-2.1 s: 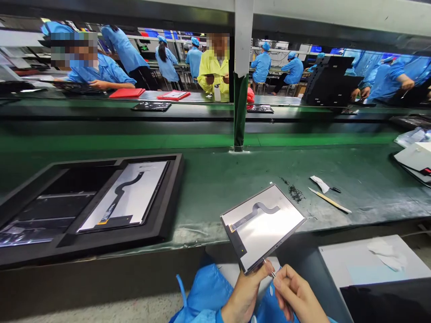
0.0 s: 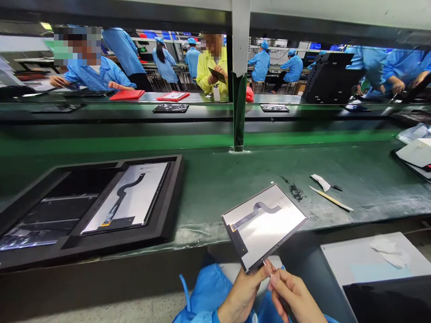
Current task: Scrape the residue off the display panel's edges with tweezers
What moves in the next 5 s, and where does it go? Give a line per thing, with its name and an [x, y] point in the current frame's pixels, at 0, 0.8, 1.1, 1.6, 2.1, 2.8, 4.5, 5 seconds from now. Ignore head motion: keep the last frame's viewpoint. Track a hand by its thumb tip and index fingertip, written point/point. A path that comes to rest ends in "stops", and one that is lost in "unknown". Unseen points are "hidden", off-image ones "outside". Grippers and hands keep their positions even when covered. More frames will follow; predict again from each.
metal tweezers: [271, 274] [269, 271] [271, 271] [273, 269] [276, 267] [282, 262] hidden hidden
left hand: [270, 267]/[270, 268] [241, 251]/[251, 252] [246, 250]/[256, 255] [246, 249]/[254, 252] [246, 249]/[254, 250] [247, 249]/[253, 248] unknown
right hand: [270, 274]/[270, 292] [273, 273]/[268, 288] [275, 273]/[270, 288] [278, 271]/[274, 287] [282, 269]/[278, 286] [288, 264]/[284, 282] unknown

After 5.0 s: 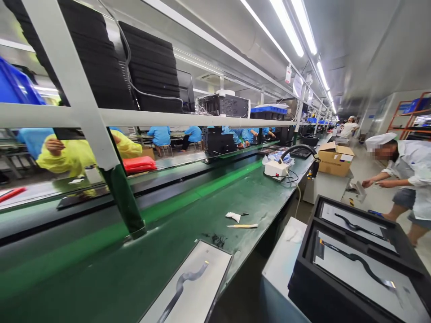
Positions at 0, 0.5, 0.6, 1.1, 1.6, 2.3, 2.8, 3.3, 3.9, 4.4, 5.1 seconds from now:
silver display panel with ribbon cable: hidden hidden [187, 310] [189, 310] [191, 308] [188, 308] [189, 307] [190, 306] [189, 306] [188, 305] [189, 300]

